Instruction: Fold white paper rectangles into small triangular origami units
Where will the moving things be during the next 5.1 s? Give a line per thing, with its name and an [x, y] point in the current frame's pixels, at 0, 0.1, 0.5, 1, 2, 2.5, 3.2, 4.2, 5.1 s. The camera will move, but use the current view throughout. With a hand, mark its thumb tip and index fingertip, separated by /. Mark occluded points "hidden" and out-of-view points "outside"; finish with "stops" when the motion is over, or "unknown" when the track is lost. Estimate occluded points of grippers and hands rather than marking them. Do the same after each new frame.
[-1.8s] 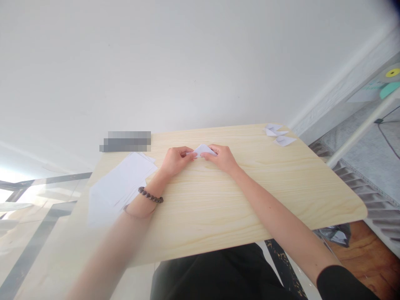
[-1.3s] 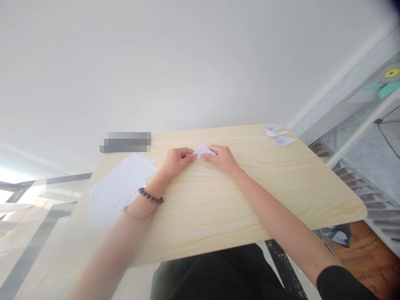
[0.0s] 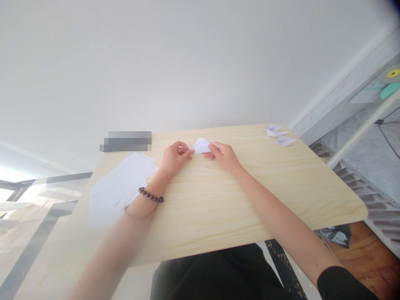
left hand: [195, 151]/[190, 152] [195, 152]/[189, 152] [191, 147]/[191, 152] [195, 154]/[191, 151] [196, 152]/[192, 156] [196, 153]/[195, 158] [187, 145]/[189, 154] [192, 148]/[194, 156] [194, 151]/[195, 156]

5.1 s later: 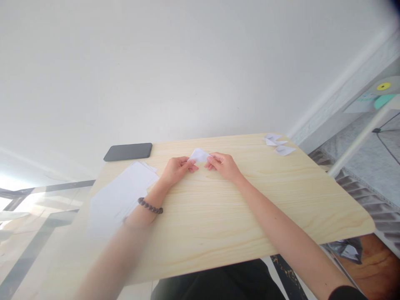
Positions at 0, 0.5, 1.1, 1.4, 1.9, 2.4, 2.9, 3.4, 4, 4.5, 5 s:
folded white paper piece: [199, 156] [201, 154] [201, 156] [201, 157] [201, 157] [199, 159] [202, 159] [202, 159] [202, 159] [205, 163] [198, 168]
left hand: [196, 161]/[197, 166] [193, 159]/[197, 167] [194, 160]/[197, 166] [194, 160]/[197, 166] [196, 160]/[198, 165] [198, 168]/[197, 149] [202, 169]/[198, 156] [201, 168]/[197, 156] [200, 167]/[197, 155] [199, 164]/[200, 159] [197, 158]/[197, 170]
right hand: [209, 158]/[206, 162] [213, 154]/[208, 158] [212, 156]/[211, 164] [211, 157]/[209, 163] [211, 155]/[210, 163] [208, 159]/[207, 160] [206, 167]/[203, 162] [206, 168]/[203, 164] [206, 166]/[202, 163] [207, 164]/[208, 164] [203, 168]/[201, 165]

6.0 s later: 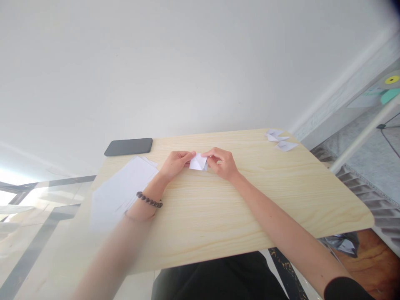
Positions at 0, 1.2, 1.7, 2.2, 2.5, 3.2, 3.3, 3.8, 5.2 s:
folded white paper piece: [198, 163] [197, 162] [198, 162] [196, 164] [197, 163] [197, 154] [197, 155] [197, 157] [196, 165]
left hand: [195, 154]/[198, 160] [194, 154]/[197, 160] [195, 155]/[198, 159] [195, 154]/[198, 157] [195, 154]/[197, 153] [198, 157]/[199, 157] [199, 160]/[198, 159] [199, 162]/[198, 163] [197, 156]/[198, 158]

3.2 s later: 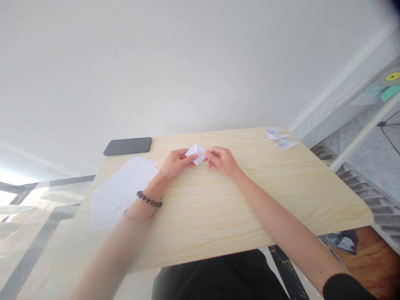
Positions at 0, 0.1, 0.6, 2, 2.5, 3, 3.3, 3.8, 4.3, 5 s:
folded white paper piece: [196, 153] [196, 153] [197, 156] [196, 164] [196, 168] [201, 160] [199, 161] [200, 162] [200, 162] [200, 159]
left hand: [197, 156]/[198, 156] [199, 159]/[198, 158] [198, 161]/[198, 161] [196, 155]/[198, 157] [199, 157]/[199, 161] [196, 155]/[197, 156] [196, 157]/[196, 151] [200, 166]/[200, 159] [200, 166]/[195, 162] [197, 162]/[190, 163]
right hand: [206, 154]/[206, 159] [205, 155]/[205, 160] [205, 157]/[205, 159] [203, 159]/[201, 163] [203, 162]/[203, 167] [207, 155]/[206, 160] [204, 157]/[205, 160] [205, 159]/[201, 158] [206, 159]/[206, 162] [207, 161]/[208, 161]

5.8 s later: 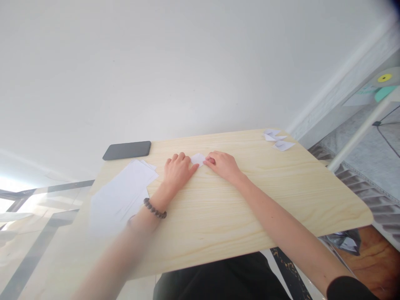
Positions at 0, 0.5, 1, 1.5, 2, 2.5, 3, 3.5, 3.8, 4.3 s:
left hand: [197, 165]/[190, 163] [197, 165]/[191, 164] [199, 167]/[198, 155] [198, 167]/[192, 156] [198, 166]/[193, 159] [195, 166]/[188, 161] [197, 166]/[193, 154] [200, 171]/[198, 161] stops
right hand: [206, 162]/[208, 163] [203, 163]/[206, 162] [205, 163]/[200, 157] [204, 163]/[205, 162] [205, 162]/[205, 163] [207, 160]/[211, 168] [207, 162]/[205, 160] [205, 167]/[202, 163] stops

